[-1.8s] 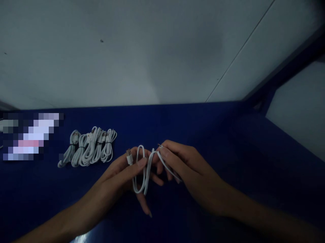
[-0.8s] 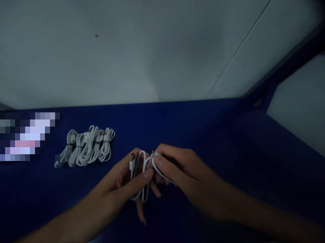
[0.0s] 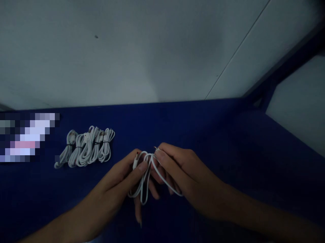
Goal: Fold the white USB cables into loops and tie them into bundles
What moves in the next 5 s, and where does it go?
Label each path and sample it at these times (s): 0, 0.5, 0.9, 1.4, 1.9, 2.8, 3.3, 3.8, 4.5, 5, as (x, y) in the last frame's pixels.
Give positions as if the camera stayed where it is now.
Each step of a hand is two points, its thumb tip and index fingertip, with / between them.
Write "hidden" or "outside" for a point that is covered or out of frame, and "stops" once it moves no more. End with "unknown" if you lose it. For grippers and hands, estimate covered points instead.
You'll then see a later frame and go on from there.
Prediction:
left hand: (152, 159)/(156, 175) (145, 158)/(145, 174) (146, 158)/(145, 174) (146, 159)/(148, 175) (145, 162)/(146, 171) (160, 174)/(153, 186) (162, 175)/(154, 187) (153, 181)/(152, 175) (151, 185)/(154, 176) (152, 186)/(155, 173)
right hand: (154, 152)/(163, 176) (155, 150)/(159, 176) (149, 153)/(157, 175) (153, 152)/(159, 180) (141, 202)/(151, 186) (146, 192)/(157, 190) stops

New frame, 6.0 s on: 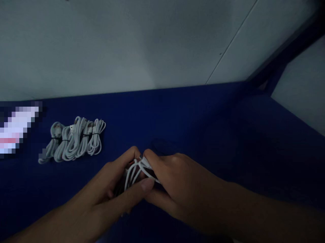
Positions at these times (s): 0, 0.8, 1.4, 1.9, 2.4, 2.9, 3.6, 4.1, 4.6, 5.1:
white USB cable: (138, 171) (138, 171) (134, 165) (140, 157) (148, 144) (154, 142) (148, 144) (147, 144) (147, 145) (144, 173)
left hand: (141, 186)/(144, 157) (127, 191)/(132, 155) (135, 156)/(139, 182) (133, 143)/(150, 147) (125, 141)/(141, 137) (129, 141)/(138, 131) (125, 143)/(141, 138) (121, 138)/(141, 139) (124, 140)/(140, 146) (142, 160)/(149, 146)
right hand: (142, 188)/(148, 182) (141, 186)/(149, 181) (143, 166)/(152, 180) (152, 132)/(151, 161) (164, 119)/(160, 140) (173, 116)/(156, 133) (177, 124)/(154, 125) (183, 124)/(157, 119) (187, 123)/(155, 117) (153, 164)/(126, 147)

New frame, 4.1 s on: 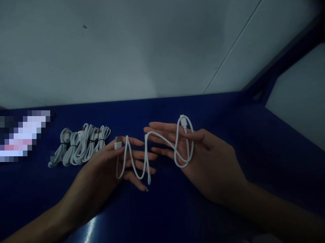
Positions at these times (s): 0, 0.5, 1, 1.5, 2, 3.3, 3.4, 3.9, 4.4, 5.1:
white USB cable: (151, 148) (151, 149) (148, 174) (149, 181) (151, 172) (153, 171) (153, 174) (168, 198) (168, 193) (156, 179)
left hand: (128, 143)/(145, 144) (131, 144)/(145, 151) (146, 163)/(152, 151) (140, 155)/(148, 156) (133, 160)/(143, 139) (144, 160)/(141, 136) (146, 160)/(148, 138) (145, 177)/(150, 140) (149, 177)/(185, 180) (138, 170)/(148, 158)
right hand: (183, 131)/(160, 127) (186, 130)/(158, 125) (157, 165)/(135, 150) (149, 155)/(142, 149) (157, 151)/(145, 149) (142, 162)/(143, 167) (140, 163)/(140, 173) (181, 141)/(184, 198) (194, 119)/(203, 173) (165, 163)/(148, 160)

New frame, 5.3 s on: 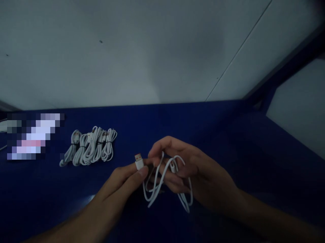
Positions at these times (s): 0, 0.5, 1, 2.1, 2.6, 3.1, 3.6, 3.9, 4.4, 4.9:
white USB cable: (164, 180) (157, 178) (156, 179) (149, 188) (151, 184) (153, 187) (152, 185) (150, 191) (152, 184) (145, 188)
left hand: (144, 171)/(154, 164) (151, 171)/(160, 171) (148, 168)/(159, 164) (149, 165)/(156, 207) (150, 163)/(150, 194) (151, 171)/(153, 198) (153, 173)/(150, 206) (151, 166)/(142, 206) (155, 174)/(151, 203) (142, 172)/(143, 201)
right hand: (174, 174)/(154, 159) (161, 172)/(141, 156) (164, 177)/(157, 167) (155, 168)/(166, 185) (154, 177)/(154, 180) (156, 165)/(166, 186) (158, 164)/(166, 189) (151, 182)/(160, 195) (153, 180)/(158, 188) (146, 166)/(156, 192)

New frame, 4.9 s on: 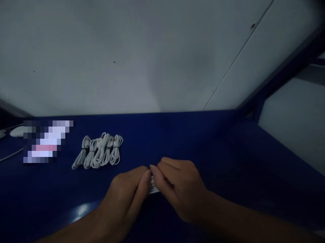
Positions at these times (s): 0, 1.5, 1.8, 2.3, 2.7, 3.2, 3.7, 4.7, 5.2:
white USB cable: (153, 186) (151, 189) (155, 173) (138, 153) (133, 150) (153, 165) (150, 159) (142, 156) (143, 158)
black twist tie: hidden hidden hidden hidden hidden (155, 168) (144, 161) (142, 159) (142, 160)
left hand: (150, 172)/(151, 197) (156, 179)/(154, 210) (150, 165)/(145, 191) (138, 147)/(137, 172) (134, 145)/(133, 168) (151, 167)/(151, 186) (148, 161)/(147, 178) (142, 146)/(133, 174) (142, 148)/(128, 177)
right hand: (154, 166)/(162, 189) (157, 166)/(167, 188) (158, 154)/(165, 170) (165, 167)/(167, 165) (157, 152)/(157, 157) (160, 170)/(162, 171) (155, 168)/(152, 170) (150, 163)/(149, 171) (146, 164)/(151, 165)

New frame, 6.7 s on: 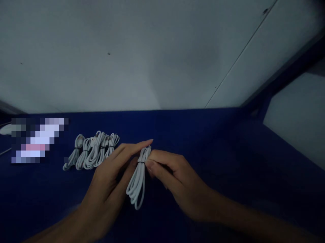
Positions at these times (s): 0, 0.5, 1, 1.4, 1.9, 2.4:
white USB cable: (139, 174) (142, 157) (145, 160) (145, 166) (138, 178) (146, 170)
black twist tie: (142, 162) (143, 161) (144, 161) (142, 165) (140, 169) hidden
left hand: (139, 161)/(150, 145) (147, 162)/(151, 161) (137, 158)/(141, 135) (140, 169)/(156, 159) (145, 155)/(145, 141) (143, 167)/(152, 152)
right hand: (145, 161)/(156, 181) (150, 160)/(152, 183) (147, 157)/(157, 178) (144, 162)/(157, 178) (147, 169)/(152, 188) (145, 156)/(149, 177)

